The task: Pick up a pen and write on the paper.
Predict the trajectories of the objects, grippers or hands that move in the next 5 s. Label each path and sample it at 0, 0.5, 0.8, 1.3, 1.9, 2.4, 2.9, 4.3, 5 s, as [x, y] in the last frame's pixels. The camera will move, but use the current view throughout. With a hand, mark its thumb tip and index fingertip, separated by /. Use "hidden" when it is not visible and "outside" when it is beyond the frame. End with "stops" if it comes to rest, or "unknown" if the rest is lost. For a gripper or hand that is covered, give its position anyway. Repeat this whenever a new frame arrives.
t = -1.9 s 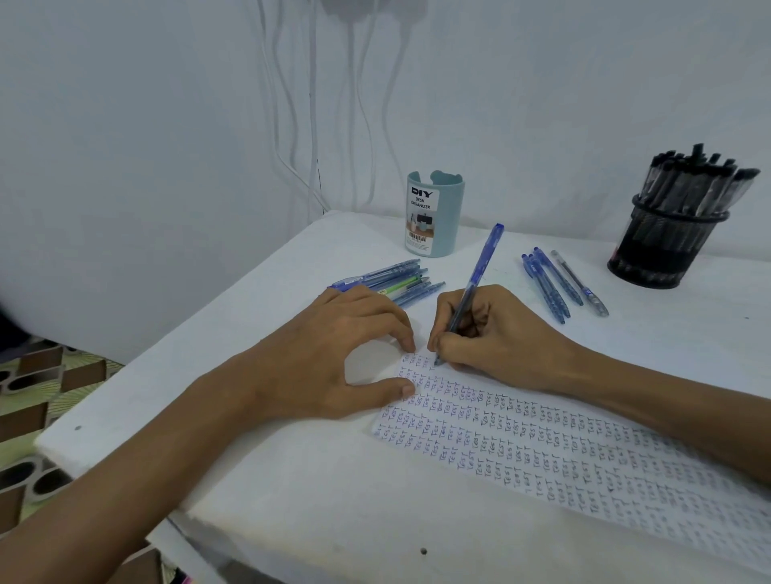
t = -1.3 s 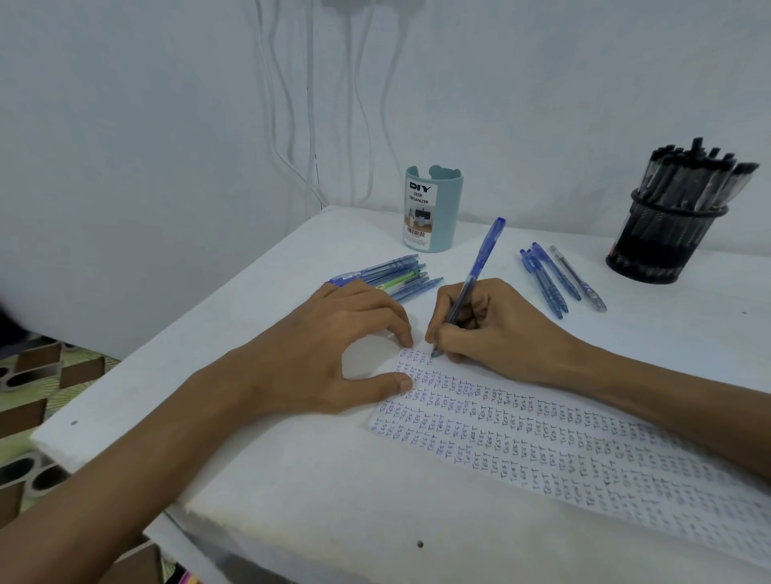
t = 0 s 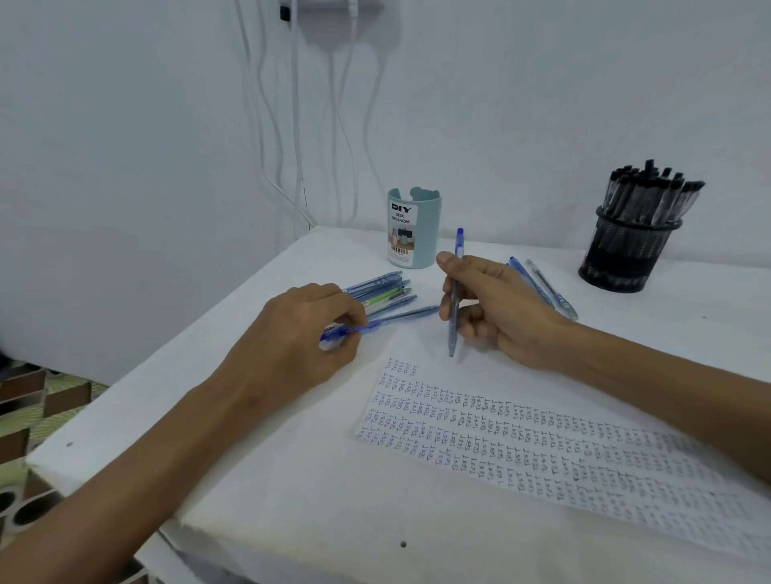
blue ballpoint pen: [457, 291] [523, 263] [522, 271] [522, 288] stops
blue ballpoint pen: [381, 321] [380, 311] [383, 311] [375, 313] [469, 262] [449, 294] [450, 306] [448, 303] [467, 283]
left hand: [351, 333]/[358, 324] [352, 313]/[354, 313] [354, 313]/[358, 315] [375, 314]/[365, 299] [397, 392]/[398, 346] [397, 401]/[397, 349] [397, 399]/[397, 350] [398, 397]/[398, 350] [380, 347]/[384, 332]
right hand: [439, 254]/[447, 289] [511, 259]/[529, 255] [495, 253]/[521, 261] [406, 308]/[399, 299] [445, 235]/[449, 289] [417, 297]/[416, 318] [419, 351]/[426, 355] [420, 349]/[429, 354] [438, 278]/[437, 318]

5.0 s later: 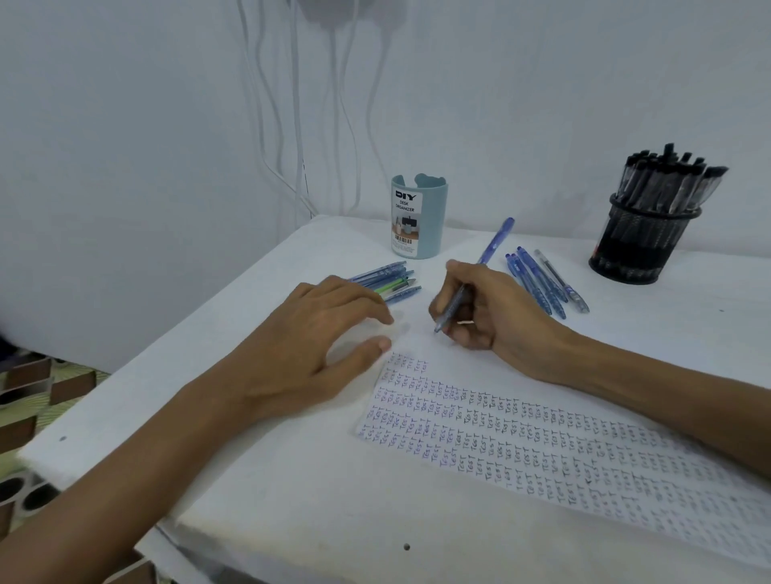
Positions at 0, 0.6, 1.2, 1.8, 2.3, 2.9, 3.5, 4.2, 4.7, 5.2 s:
blue ballpoint pen: [475, 273] [480, 289] [544, 282] [546, 275] stops
blue ballpoint pen: [394, 299] [370, 317] [381, 309] [381, 303] [470, 254] [460, 285] [463, 298] [461, 293] stops
left hand: [383, 340]/[387, 324] [355, 329]/[364, 323] [359, 320]/[369, 316] [376, 310]/[368, 299] [401, 365]/[403, 334] [407, 421]/[411, 352] stops
right hand: [444, 268]/[442, 310] [481, 254]/[460, 281] [525, 254]/[544, 245] [407, 300]/[403, 295] [447, 243]/[475, 296] [424, 297]/[431, 313] [432, 342]/[439, 349] [433, 336]/[440, 346] [433, 336]/[440, 343] [434, 331]/[447, 337]

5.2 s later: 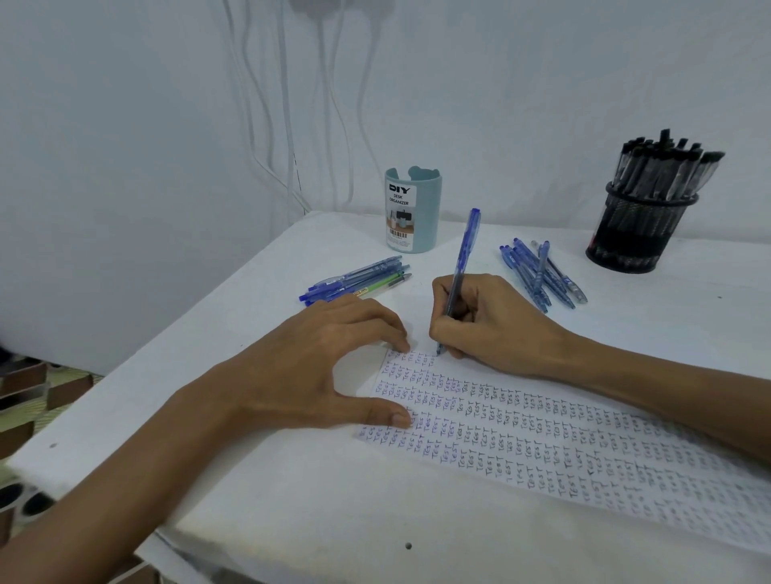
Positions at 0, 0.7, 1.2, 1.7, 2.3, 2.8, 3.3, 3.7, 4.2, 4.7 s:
blue ballpoint pen: [458, 281] [459, 278] [509, 254] hidden hidden [523, 273] stops
silver-white pen: [378, 289] [378, 289] [375, 306] [381, 288] [440, 272] [471, 282] [471, 287] [469, 289] [469, 286] [474, 282]
left hand: [407, 416]/[410, 349] [346, 318]/[346, 305] [348, 321]/[356, 311] [342, 301]/[346, 293] [385, 318]/[382, 261] [406, 378]/[408, 332] [410, 391]/[413, 353] stops
right hand: [431, 325]/[446, 332] [462, 245]/[452, 279] [487, 247]/[503, 226] [473, 241]/[478, 231] [436, 277]/[455, 280] [440, 310]/[449, 321] [442, 331]/[450, 338] [441, 329]/[453, 336] [443, 326]/[455, 333] [443, 323]/[456, 331]

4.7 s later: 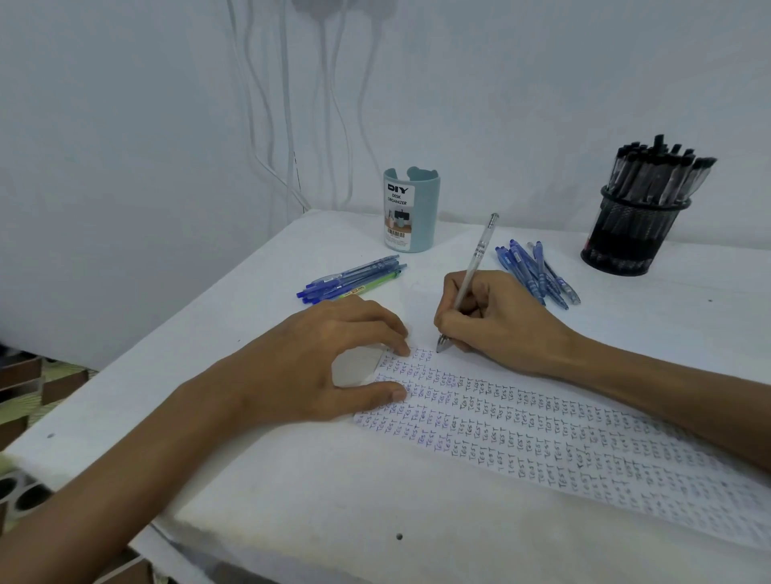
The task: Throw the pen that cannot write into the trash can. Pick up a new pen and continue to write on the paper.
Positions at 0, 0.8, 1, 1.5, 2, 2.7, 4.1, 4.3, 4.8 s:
silver-white pen: [467, 281] outside hidden hidden outside hidden hidden hidden hidden
green pen: [364, 288] [364, 288] [364, 288] hidden hidden hidden [357, 291] [356, 292] [472, 238]
left hand: [406, 388]/[407, 351] outside/[761, 479] outside unknown
right hand: [438, 321]/[450, 329] outside unknown

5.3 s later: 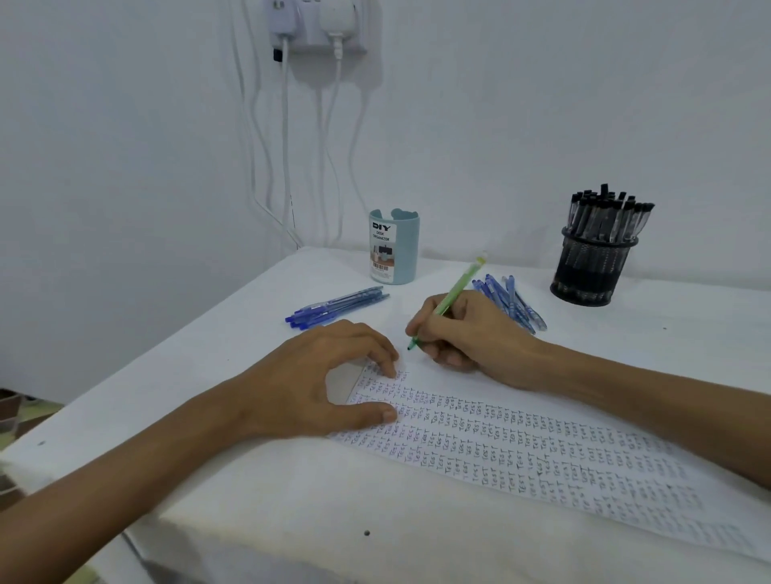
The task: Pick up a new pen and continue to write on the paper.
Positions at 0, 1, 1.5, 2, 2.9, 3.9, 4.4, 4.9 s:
green pen: [448, 300] [433, 316] [436, 313] [438, 297] hidden hidden hidden hidden
right hand: [417, 333]/[414, 342] [407, 354]/[413, 365] [409, 351]/[415, 363] [417, 305]/[418, 340] unknown

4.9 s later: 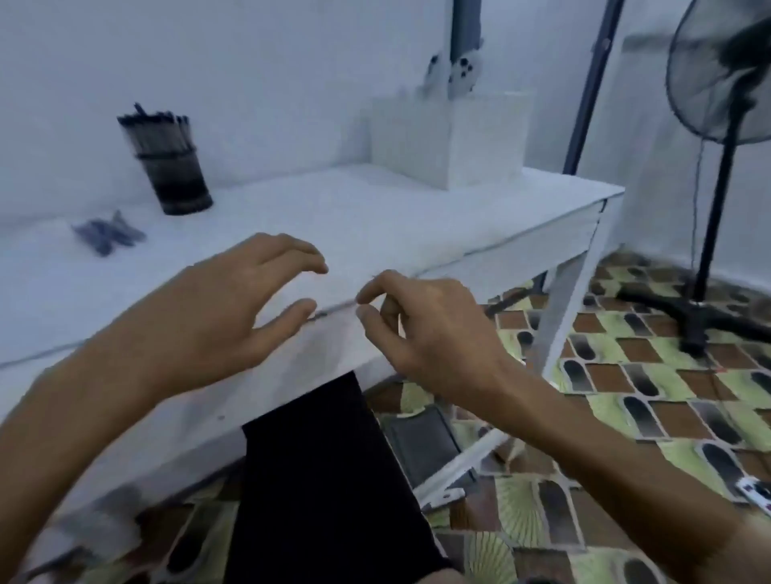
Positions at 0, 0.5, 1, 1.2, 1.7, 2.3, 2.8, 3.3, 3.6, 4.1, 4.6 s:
left hand: [315, 301]/[326, 272] outside/[17, 275] outside outside outside outside outside outside outside outside outside
right hand: [362, 304]/[362, 301] [71, 258]/[82, 257] outside outside outside outside outside outside outside outside outside

